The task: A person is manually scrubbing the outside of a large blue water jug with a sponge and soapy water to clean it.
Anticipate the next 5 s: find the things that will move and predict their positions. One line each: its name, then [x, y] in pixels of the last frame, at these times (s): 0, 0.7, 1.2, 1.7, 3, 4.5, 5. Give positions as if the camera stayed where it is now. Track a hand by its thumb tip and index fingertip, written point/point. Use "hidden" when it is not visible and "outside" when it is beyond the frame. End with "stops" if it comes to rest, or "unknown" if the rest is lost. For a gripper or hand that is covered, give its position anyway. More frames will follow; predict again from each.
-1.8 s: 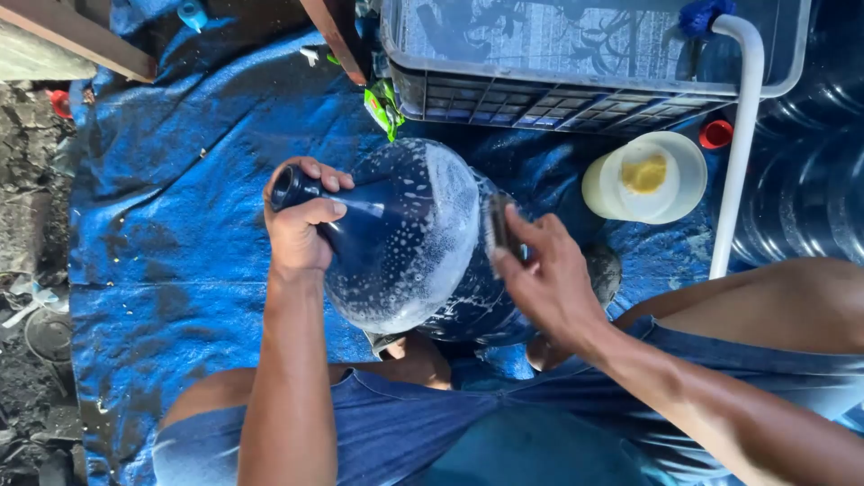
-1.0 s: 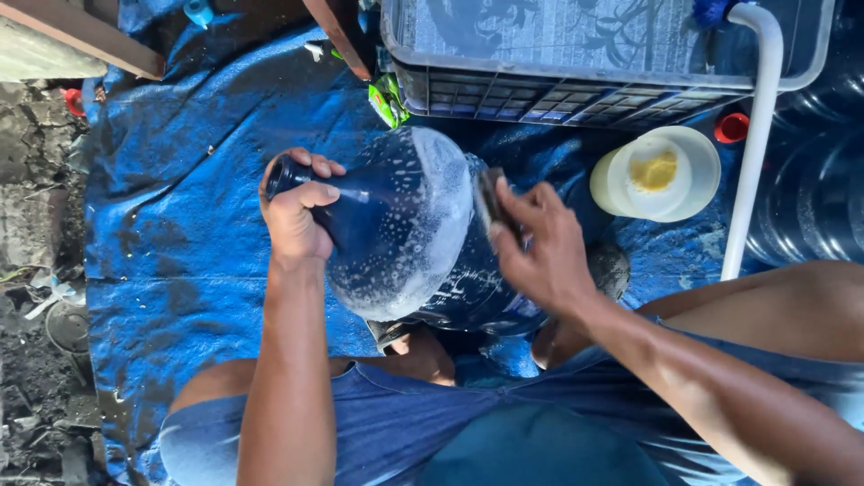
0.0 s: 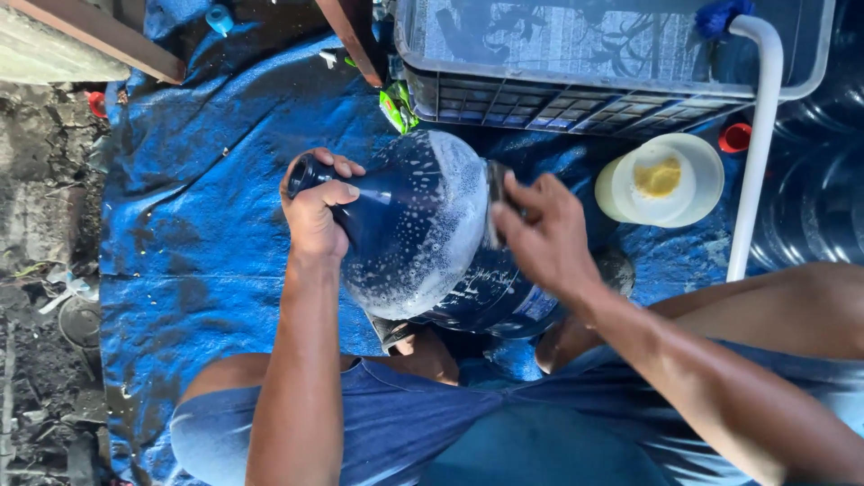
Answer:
large blue water jug: [435, 236] [432, 240] [433, 238] [434, 239] [439, 231] [449, 223] [453, 223]
small dark scrub brush: [498, 200] [502, 229] [519, 226] [512, 235] [513, 192] [486, 220] [487, 207]
right hand: [498, 211]/[502, 181] [503, 244]/[517, 204] [511, 246]/[519, 214] [511, 248]/[517, 227] [515, 202]/[519, 179] [484, 240]/[492, 199] [482, 230]/[491, 200]

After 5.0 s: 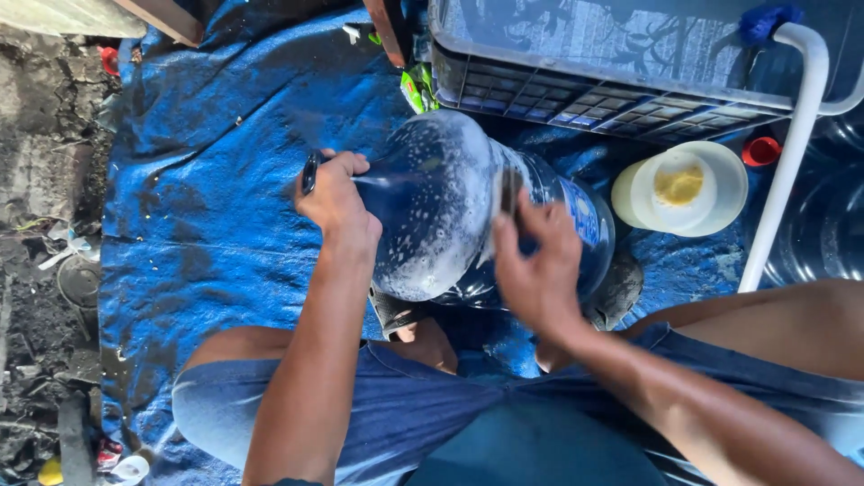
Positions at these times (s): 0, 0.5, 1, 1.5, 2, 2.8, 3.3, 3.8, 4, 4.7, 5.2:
large blue water jug: [470, 213] [468, 207] [467, 207] [466, 208] [472, 215] [466, 218] [465, 208] [458, 210] [457, 207] [460, 218] [450, 216]
small dark scrub brush: [508, 200] [505, 181] [497, 213] [497, 207] [515, 183] [528, 208] [485, 238] [501, 202] [485, 244] [492, 248] [513, 221]
left hand: [372, 166]/[343, 156] [359, 156]/[331, 156] [355, 155]/[325, 158] [358, 153]/[325, 157] [374, 159]/[346, 153] [367, 159]/[336, 152] [350, 153]/[324, 153] [350, 151]/[325, 149] [347, 152]/[323, 151] [360, 156]/[334, 137] [359, 174]/[329, 145]
right hand: [501, 223]/[513, 193] [505, 200]/[510, 169] [477, 236]/[490, 207] [485, 226]/[496, 201] [504, 209]/[516, 176] [520, 230]/[532, 203] [494, 261]/[482, 240] [519, 229]/[502, 211] [504, 260]/[487, 254] [508, 265]/[493, 258] [521, 245]/[517, 228]

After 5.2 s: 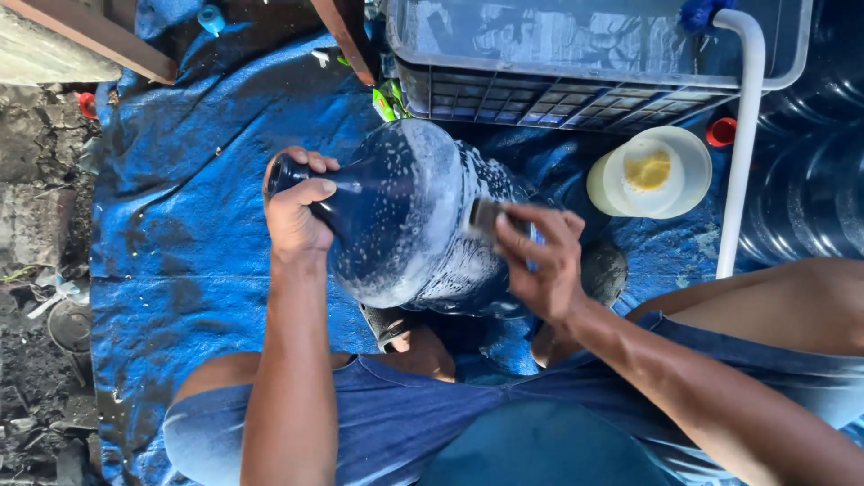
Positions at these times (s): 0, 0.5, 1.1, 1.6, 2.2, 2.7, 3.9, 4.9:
small dark scrub brush: [489, 219] [483, 194] [477, 188] [476, 228] [512, 178] [482, 279] [450, 236] [456, 228]
left hand: [337, 189]/[304, 163] [328, 164]/[300, 159] [335, 172]/[306, 164] [328, 180]/[294, 162] [366, 200]/[331, 169] [308, 168]/[287, 166] [323, 173]/[288, 164] [305, 172]/[269, 178]
right hand: [500, 242]/[493, 225] [491, 221]/[487, 198] [488, 213]/[481, 180] [473, 261]/[479, 231] [516, 195]/[512, 183] [472, 300]/[486, 268] [463, 268]/[461, 239] [478, 251]/[455, 233]

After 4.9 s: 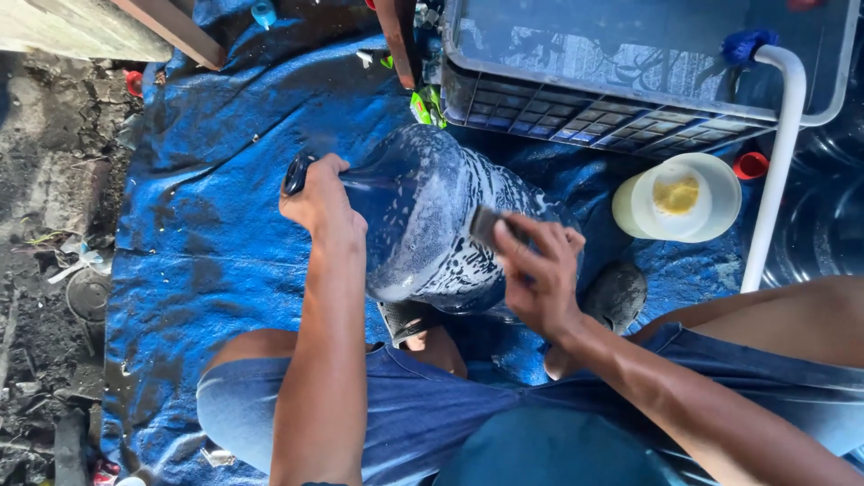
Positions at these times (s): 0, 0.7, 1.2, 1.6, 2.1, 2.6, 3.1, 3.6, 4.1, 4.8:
small dark scrub brush: [491, 228] [505, 198] [527, 213] [526, 210] [509, 179] [511, 186] [506, 215] [512, 231] [525, 198] [498, 202]
left hand: [350, 162]/[314, 165] [377, 171]/[344, 152] [398, 164]/[372, 140] [361, 153]/[338, 147] [373, 158]/[347, 150] [373, 163]/[350, 151] [372, 166]/[350, 150] [372, 173]/[345, 144] [379, 176]/[355, 147] [379, 141]/[352, 128]
right hand: [510, 253]/[492, 232] [520, 228]/[518, 198] [539, 236]/[544, 209] [537, 233]/[535, 201] [513, 192]/[514, 175] [505, 204]/[515, 186] [503, 240]/[510, 211] [519, 260]/[527, 214] [533, 227]/[538, 186] [505, 233]/[509, 192]

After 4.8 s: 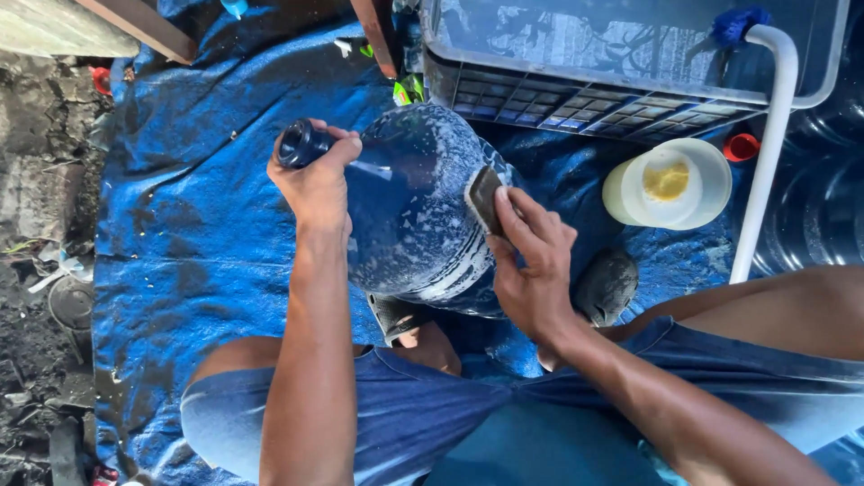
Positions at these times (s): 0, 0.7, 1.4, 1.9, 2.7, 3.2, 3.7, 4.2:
small dark scrub brush: [486, 201] [496, 180] [510, 207] [511, 198] [502, 205] [498, 198] [503, 190] [499, 170]
left hand: [362, 139]/[333, 127] [355, 154]/[326, 143] [370, 150]/[342, 127] [352, 141]/[327, 139] [339, 150]/[311, 153] [375, 147]/[336, 107] [357, 151]/[324, 136] [347, 153]/[312, 143]
right hand: [494, 232]/[497, 191] [491, 203]/[499, 170] [512, 236]/[521, 189] [523, 226]/[520, 183] [525, 234]/[507, 202] [515, 233]/[518, 195] [519, 219]/[512, 185] [516, 200]/[511, 155]

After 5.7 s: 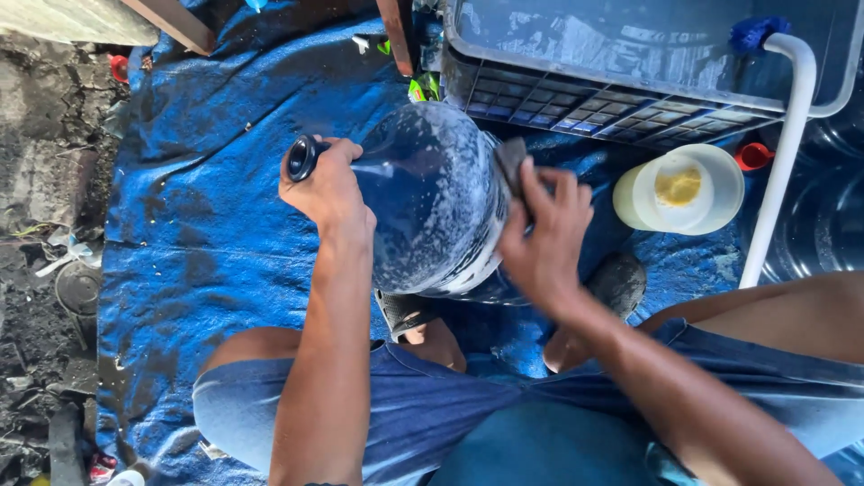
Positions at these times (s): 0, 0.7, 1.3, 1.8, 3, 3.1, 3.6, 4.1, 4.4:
large blue water jug: [445, 205] [449, 219] [454, 206] [451, 208] [448, 204] [446, 206] [443, 203] [440, 210] [462, 198]
small dark scrub brush: [512, 169] [535, 184] [502, 257] [496, 246] [504, 165] [496, 175] [466, 244] [518, 187] [682, 147]
left hand: [362, 147]/[331, 140] [403, 178]/[368, 142] [369, 130]/[341, 124] [356, 146]/[327, 137] [350, 149]/[325, 148] [346, 151]/[323, 151] [336, 149]/[317, 154] [348, 145]/[323, 136] [381, 151]/[354, 131]
right hand: [512, 204]/[519, 165] [549, 212]/[546, 174] [483, 289]/[514, 240] [481, 276]/[498, 235] [507, 197]/[514, 155] [500, 214]/[504, 168] [505, 266]/[472, 242] [537, 219]/[529, 187] [691, 164]/[698, 142]

